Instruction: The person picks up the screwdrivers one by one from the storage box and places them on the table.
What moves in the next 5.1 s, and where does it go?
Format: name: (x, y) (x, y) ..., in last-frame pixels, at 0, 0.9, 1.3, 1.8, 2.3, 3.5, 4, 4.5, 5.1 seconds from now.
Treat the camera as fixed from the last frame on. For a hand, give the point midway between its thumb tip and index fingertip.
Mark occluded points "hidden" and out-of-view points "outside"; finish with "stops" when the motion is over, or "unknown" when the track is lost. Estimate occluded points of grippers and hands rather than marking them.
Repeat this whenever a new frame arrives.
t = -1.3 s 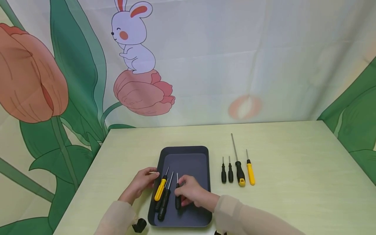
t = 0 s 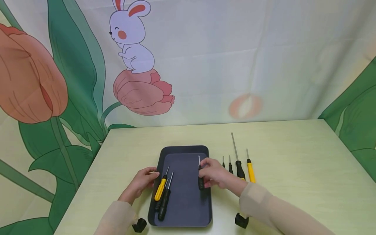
small black screwdriver: (201, 177) (218, 163) (225, 159) (235, 157) (244, 158) (256, 166) (257, 170) stops
right hand: (194, 165) (209, 153) (216, 150) (225, 148) (233, 148) (242, 156) (243, 159) stops

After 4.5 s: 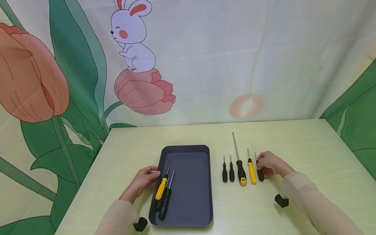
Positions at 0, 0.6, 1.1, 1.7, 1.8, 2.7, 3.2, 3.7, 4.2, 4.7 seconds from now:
right hand: (245, 161) (245, 161) (246, 161) (247, 159) (248, 159) (245, 152) (237, 152) (229, 154) (219, 160) (209, 166)

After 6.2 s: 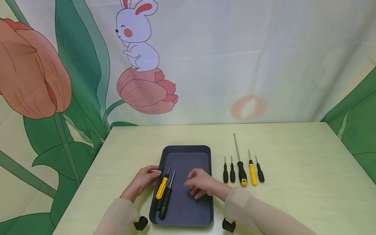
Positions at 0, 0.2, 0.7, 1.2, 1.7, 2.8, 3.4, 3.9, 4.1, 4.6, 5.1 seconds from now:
large black screwdriver: (167, 196) (167, 196) (167, 196) (167, 196) (167, 196) (167, 197) (168, 198) (169, 198) (170, 198) (172, 197) (175, 193)
right hand: (182, 175) (180, 177) (171, 182) (169, 182) (167, 182) (165, 181) (166, 180) (165, 182) (166, 183) (169, 183) (171, 180)

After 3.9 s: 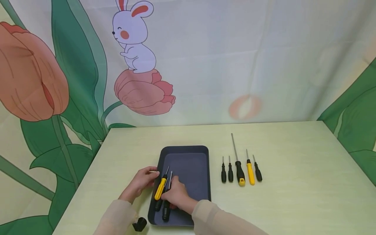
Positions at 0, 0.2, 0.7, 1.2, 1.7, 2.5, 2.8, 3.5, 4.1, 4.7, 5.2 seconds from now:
large black screwdriver: (168, 198) (169, 199) (171, 198) (173, 193) (176, 189) (188, 178) (194, 173) (206, 163) (218, 158) (229, 157) (240, 156)
right hand: (164, 183) (165, 184) (167, 183) (170, 180) (172, 176) (183, 167) (189, 164) (200, 155) (211, 151) (221, 149) (229, 148)

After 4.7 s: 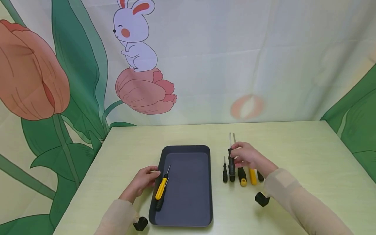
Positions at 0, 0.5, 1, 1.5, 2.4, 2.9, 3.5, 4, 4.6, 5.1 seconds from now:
large black screwdriver: (231, 157) (241, 156) (249, 156) (257, 157) (266, 164) stops
right hand: (222, 148) (231, 148) (238, 148) (244, 150) (251, 155) (252, 158) (252, 158) (252, 158) (254, 158) (256, 153)

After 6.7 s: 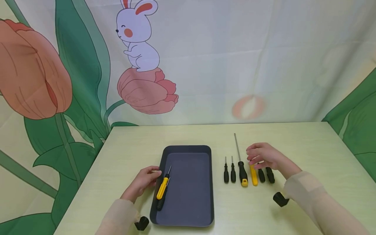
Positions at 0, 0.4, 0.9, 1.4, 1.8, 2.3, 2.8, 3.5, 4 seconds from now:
right hand: (236, 148) (227, 151) (216, 156) (205, 160) (197, 165) (188, 167) (179, 171) (170, 173) (166, 175)

